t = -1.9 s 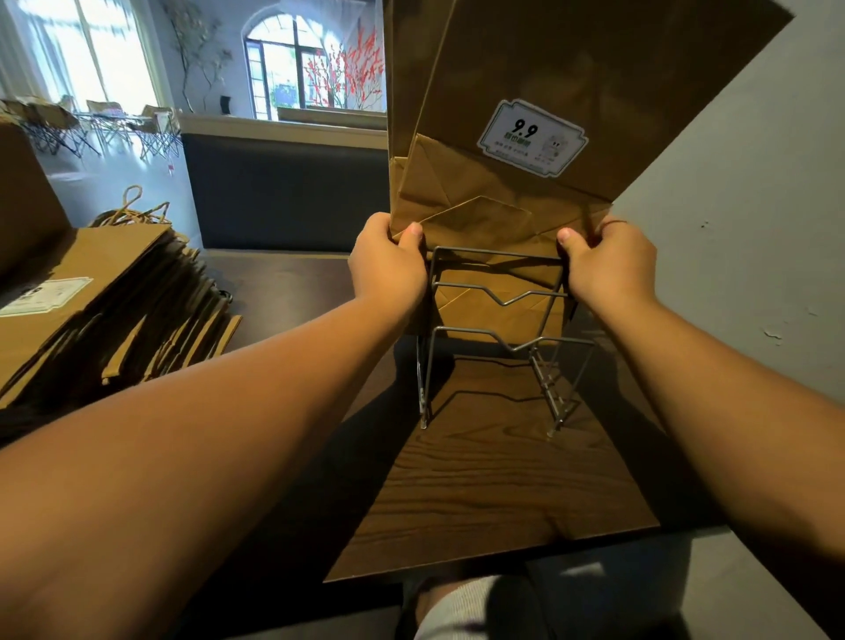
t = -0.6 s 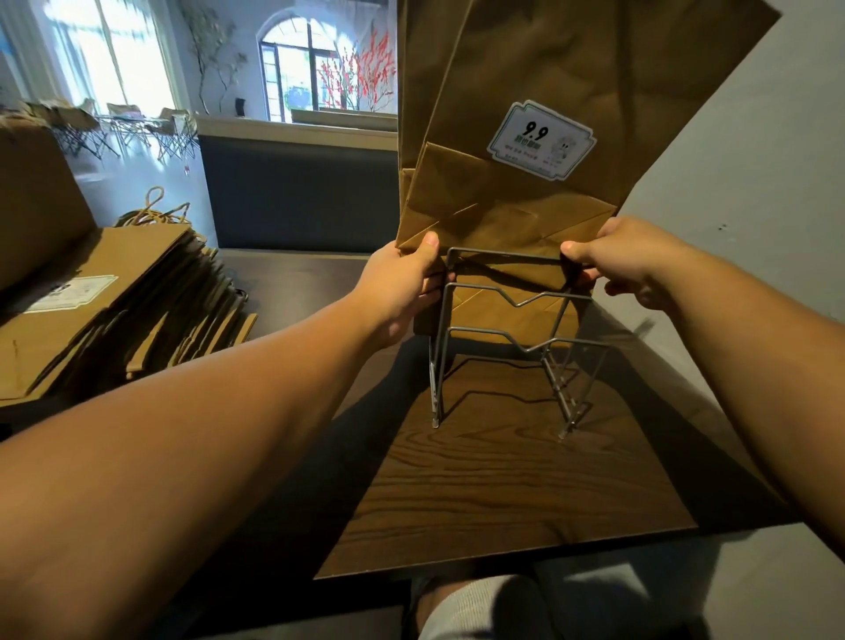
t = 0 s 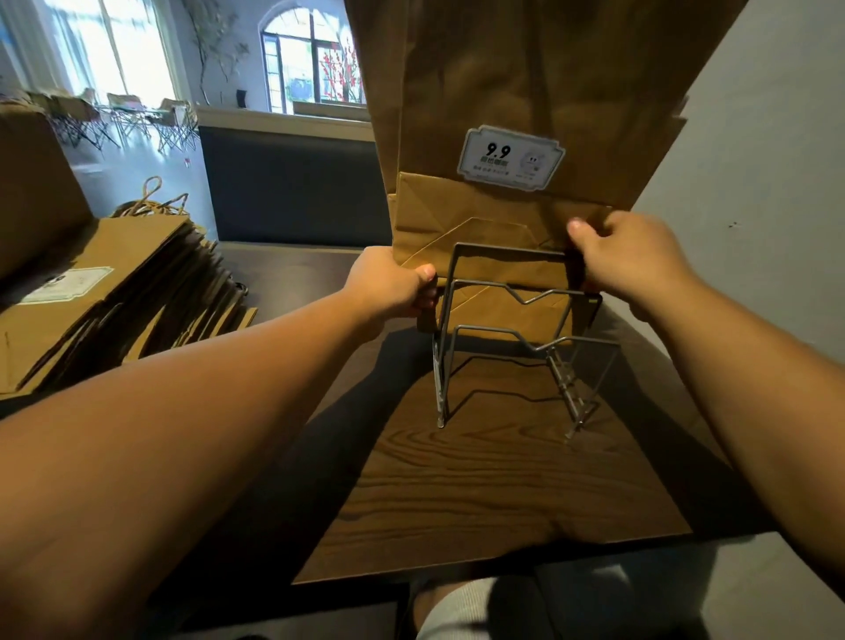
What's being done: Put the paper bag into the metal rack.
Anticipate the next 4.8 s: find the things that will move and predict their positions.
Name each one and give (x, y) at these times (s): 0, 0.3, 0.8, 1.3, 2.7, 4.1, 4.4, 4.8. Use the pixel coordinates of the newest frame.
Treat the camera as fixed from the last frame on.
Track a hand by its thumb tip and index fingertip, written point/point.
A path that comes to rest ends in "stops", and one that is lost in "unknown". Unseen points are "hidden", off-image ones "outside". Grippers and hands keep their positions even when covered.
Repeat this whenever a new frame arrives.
bunch of large brown paper bags: (522, 112) (519, 131) (497, 116) (507, 121) (522, 197) (506, 192) stops
left hand: (429, 266)/(431, 274) (431, 277)/(432, 289) (406, 240)/(407, 226) (414, 236)/(424, 255) (422, 305)/(431, 320) (417, 301)/(413, 286) (417, 296)/(413, 288) (413, 298)/(408, 295)
right hand: (567, 220)/(581, 248) (582, 227)/(585, 240) (584, 208)/(586, 217) (570, 224)/(588, 239) (573, 251)/(594, 251) (545, 320)/(577, 323) (548, 315)/(592, 297) (545, 317)/(582, 313)

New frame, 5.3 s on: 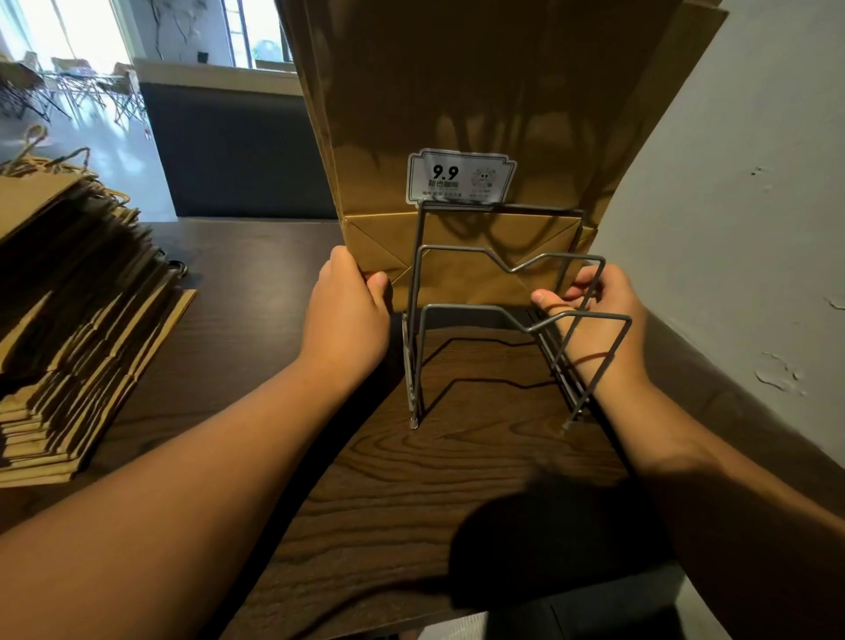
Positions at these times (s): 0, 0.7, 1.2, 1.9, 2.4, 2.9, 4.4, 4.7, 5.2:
bunch of large brown paper bags: (478, 135) (462, 135) (459, 130) (471, 133) (490, 132) (501, 143) (501, 143) (485, 143) (348, 128)
left hand: (380, 267)/(369, 256) (390, 270)/(360, 220) (392, 274)/(335, 204) (382, 277)/(376, 223) (373, 266)/(384, 226) (381, 273)/(387, 233) (379, 250)/(355, 214) (375, 240)/(364, 218) (234, 223)/(273, 231)
right hand: (534, 289)/(573, 279) (531, 285)/(555, 273) (555, 242)/(574, 216) (557, 229)/(575, 210) (580, 264)/(584, 241) (568, 269)/(575, 276) (581, 254)/(559, 265) (550, 236)/(547, 258) (432, 230)/(448, 239)

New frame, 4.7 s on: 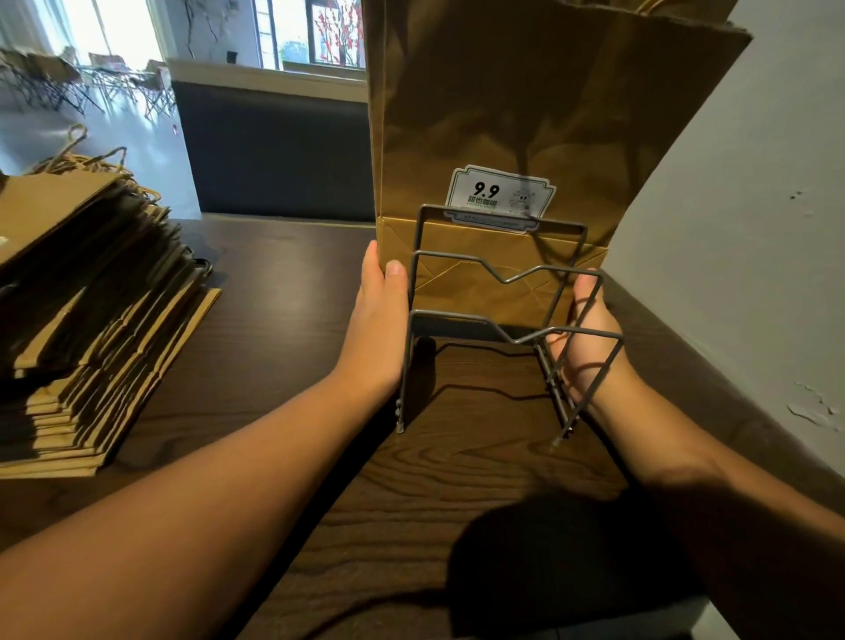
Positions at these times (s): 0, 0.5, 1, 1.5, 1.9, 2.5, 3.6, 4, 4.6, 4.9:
bunch of large brown paper bags: (515, 156) (376, 136) (360, 130) stops
bunch of small brown paper bags: (33, 211) (33, 211) (33, 211) (33, 211) (33, 211) outside outside outside (5, 186) (137, 324)
left hand: (402, 251)/(390, 227) (263, 228)/(299, 236) (162, 201)/(137, 132) outside outside outside outside outside outside (80, 483)/outside
right hand: (577, 253)/(571, 273) (456, 240)/(470, 249) (497, 224)/(492, 209) (240, 227)/(263, 133) outside outside outside outside (76, 372)/(113, 362) (191, 454)/(158, 358)

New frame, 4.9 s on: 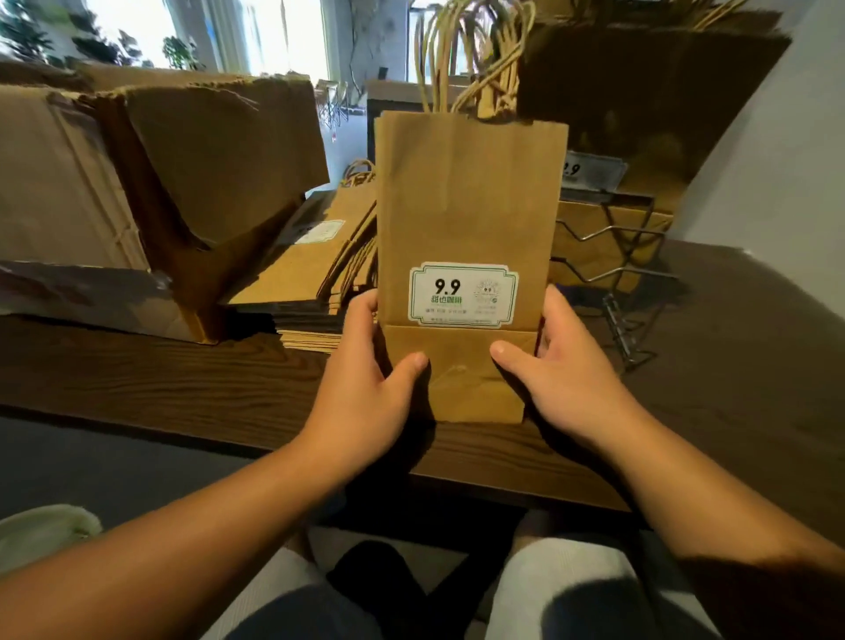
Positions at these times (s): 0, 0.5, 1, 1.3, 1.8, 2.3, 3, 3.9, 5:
bunch of small brown paper bags: (465, 264) (644, 31) (655, 53) (616, 131) (601, 210) (589, 216) stops
left hand: (423, 356)/(404, 287) (540, 157)/(539, 83) (572, 141)/(571, 84) (561, 185)/(551, 165) (547, 202)/(529, 197) (462, 215)/(455, 173) (290, 312)/(308, 256) (311, 296)/(331, 232) (295, 325)/(332, 250)
right hand: (486, 350)/(488, 283) (679, 104)/(689, 49) (675, 120)/(702, 77) (643, 181)/(639, 180) (634, 209)/(671, 192) (572, 217)/(602, 186) (354, 254)/(346, 248) (352, 262)/(348, 259) (349, 245)/(342, 250)

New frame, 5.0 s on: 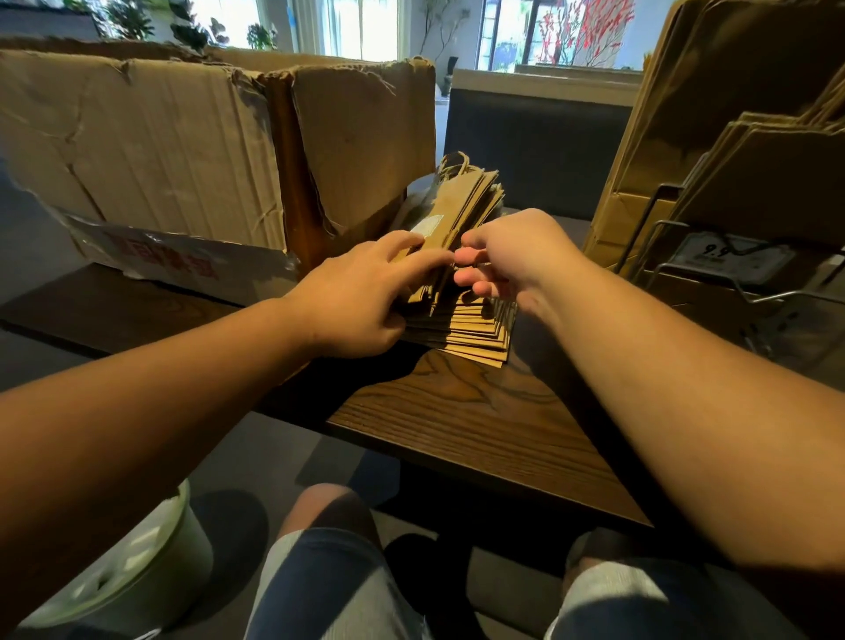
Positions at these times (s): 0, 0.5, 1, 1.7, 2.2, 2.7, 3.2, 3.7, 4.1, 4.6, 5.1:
bunch of small brown paper bags: (438, 222) (438, 213) (443, 221) (530, 161) (571, 215) (612, 236) outside outside outside outside outside
bunch of small brown paper bags: hidden hidden hidden (450, 139) (492, 196) (522, 201) (685, 123) (702, 96) (676, 125) (605, 213) (574, 249)
left hand: (407, 318)/(456, 245) (418, 280)/(440, 195) (433, 292)/(467, 212) (476, 236)/(463, 193) (475, 252)/(489, 218) (477, 267)/(484, 230) (531, 211)/(559, 174) (538, 186)/(565, 156) (530, 199)/(555, 171) (507, 238)/(517, 222) (492, 248)/(478, 215)
right hand: (472, 240)/(463, 245) (485, 260)/(469, 267) (452, 224)/(447, 236) (557, 225)/(559, 198) (598, 267)/(599, 236) (637, 298)/(649, 258) outside outside outside outside outside

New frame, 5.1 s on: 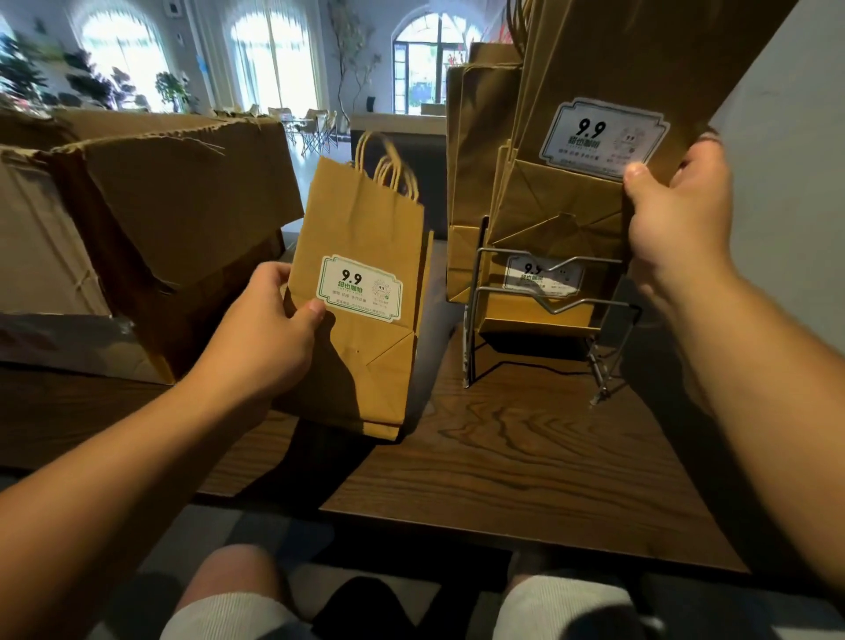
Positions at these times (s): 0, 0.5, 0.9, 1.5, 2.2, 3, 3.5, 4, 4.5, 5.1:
bunch of small brown paper bags: (618, 108) (616, 108) (611, 104) (599, 102) (595, 108) (565, 212) (554, 210) (544, 229) (554, 227) (553, 242)
bunch of small brown paper bags: (360, 290) (394, 312) (394, 327) (422, 346) stops
left hand: (321, 291)/(310, 260) (362, 288)/(379, 266) (365, 320)/(361, 285) (475, 315)/(488, 291) (494, 289)/(507, 290) (495, 294)/(488, 297) (496, 253)/(490, 226) (488, 249)/(486, 224) (496, 221)/(491, 222) (490, 240)/(484, 238)
right hand: (628, 156)/(659, 135) (629, 161)/(650, 143) (624, 149)/(647, 132) (617, 146)/(642, 123) (615, 144)/(639, 118) (611, 236)/(605, 235) (612, 227)/(609, 230) (625, 200)/(616, 218) (630, 222)/(597, 216) (619, 230)/(636, 204)

